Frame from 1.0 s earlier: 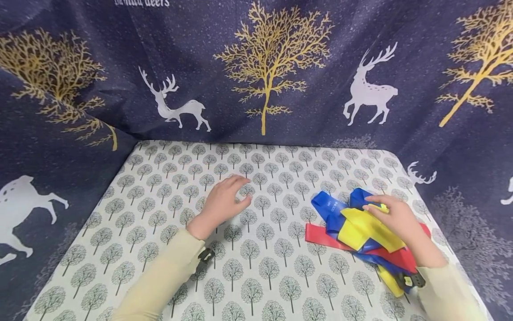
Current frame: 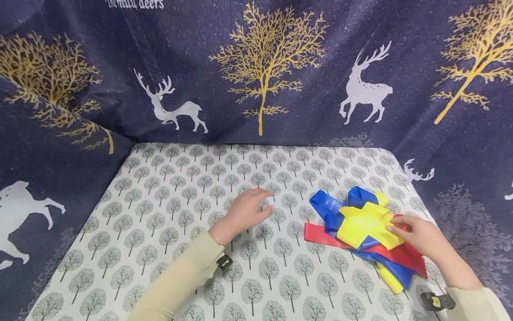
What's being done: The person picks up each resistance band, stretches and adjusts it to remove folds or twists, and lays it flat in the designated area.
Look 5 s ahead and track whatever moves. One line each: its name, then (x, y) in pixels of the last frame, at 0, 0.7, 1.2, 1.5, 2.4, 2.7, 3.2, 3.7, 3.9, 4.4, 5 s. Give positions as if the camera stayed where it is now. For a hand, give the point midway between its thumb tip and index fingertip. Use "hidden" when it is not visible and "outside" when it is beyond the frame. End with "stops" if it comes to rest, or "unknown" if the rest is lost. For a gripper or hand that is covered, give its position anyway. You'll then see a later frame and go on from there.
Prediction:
yellow resistance band: (368, 225) (369, 223) (368, 224) (364, 221) (358, 209) (351, 204) (341, 188) (336, 178) (330, 174) (326, 175) (316, 172)
left hand: (273, 200) (289, 205) (298, 206) (303, 206) (312, 197) (309, 190) (309, 190) (314, 188) (313, 188) (300, 181) (285, 151)
right hand: (390, 226) (395, 232) (393, 232) (386, 225) (372, 193) (363, 184) (348, 170) (336, 156) (332, 151) (334, 151) (331, 162)

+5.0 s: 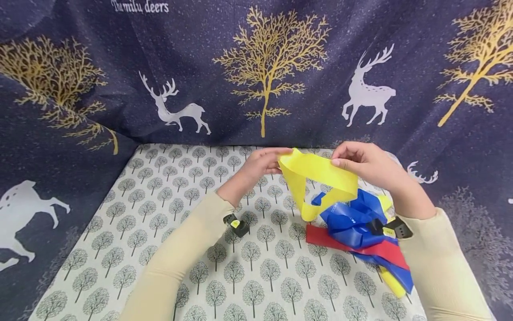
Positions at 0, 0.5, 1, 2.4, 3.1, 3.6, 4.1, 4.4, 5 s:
yellow resistance band: (317, 174) (304, 175) (295, 162) (283, 142) (272, 149) (267, 159) (261, 179) (258, 195) (258, 206)
left hand: (287, 153) (290, 132) (297, 117) (267, 88) (222, 107) (207, 132) (205, 169) (203, 189) (207, 204)
right hand: (333, 164) (318, 176) (305, 178) (302, 186) (319, 180) (323, 175) (314, 184) (308, 199) (305, 206)

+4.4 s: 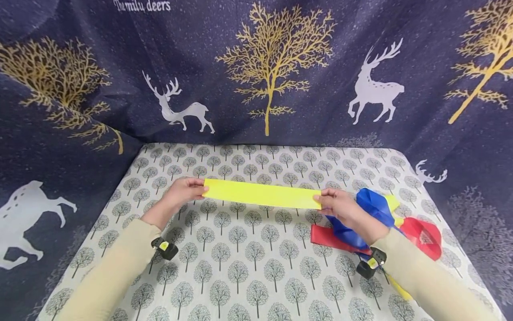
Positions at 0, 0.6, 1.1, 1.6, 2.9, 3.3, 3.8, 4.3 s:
yellow resistance band: (262, 194) (262, 205) (260, 181) (263, 156) (267, 160) stops
left hand: (206, 188) (210, 203) (210, 178) (212, 152) (222, 159) (225, 163) (226, 161) (229, 159)
right hand: (313, 199) (309, 206) (306, 183) (308, 155) (309, 161) stops

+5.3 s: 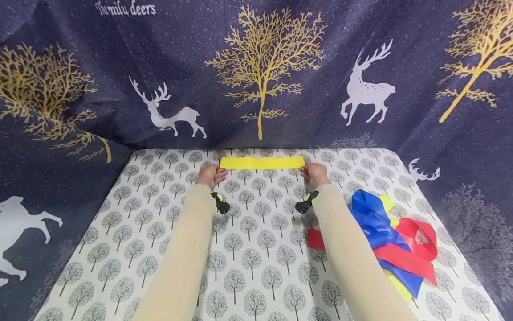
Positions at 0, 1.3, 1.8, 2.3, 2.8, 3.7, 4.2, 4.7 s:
left hand: (216, 165) (211, 161) (215, 162) (221, 166) (224, 172) (226, 181) (227, 186) (228, 189)
right hand: (305, 163) (325, 154) (335, 161) (342, 179) (350, 198) (358, 223) (362, 225) (364, 221)

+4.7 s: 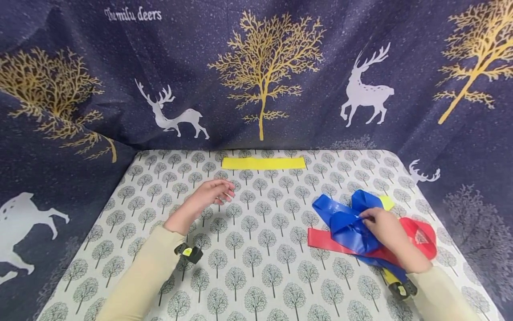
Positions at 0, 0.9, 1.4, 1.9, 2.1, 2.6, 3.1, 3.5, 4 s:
blue resistance band: (350, 228) (350, 201) (353, 183) (338, 174) (328, 174) (306, 176) (299, 161) (312, 162) (317, 166)
left hand: (230, 188) (235, 187) (238, 184) (246, 178) (250, 174) (275, 172) (290, 195) (280, 203) (270, 196)
right hand: (363, 220) (371, 178) (375, 146) (358, 133) (347, 131) (320, 131) (316, 114) (343, 104) (359, 120)

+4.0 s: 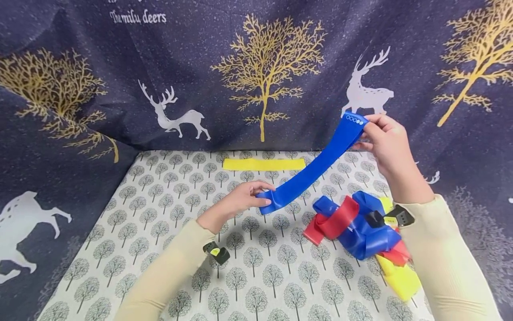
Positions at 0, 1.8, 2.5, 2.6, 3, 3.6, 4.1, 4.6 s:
blue resistance band: (318, 167) (282, 179) (262, 163) (260, 165) (265, 164) (275, 163) (273, 152) (271, 155)
left hand: (271, 197) (282, 126) (244, 114) (241, 115) (227, 125) (220, 156) (219, 150) (221, 152)
right hand: (359, 121) (271, 203) (286, 196) (286, 199) (301, 188) (327, 162) (328, 151) (318, 154)

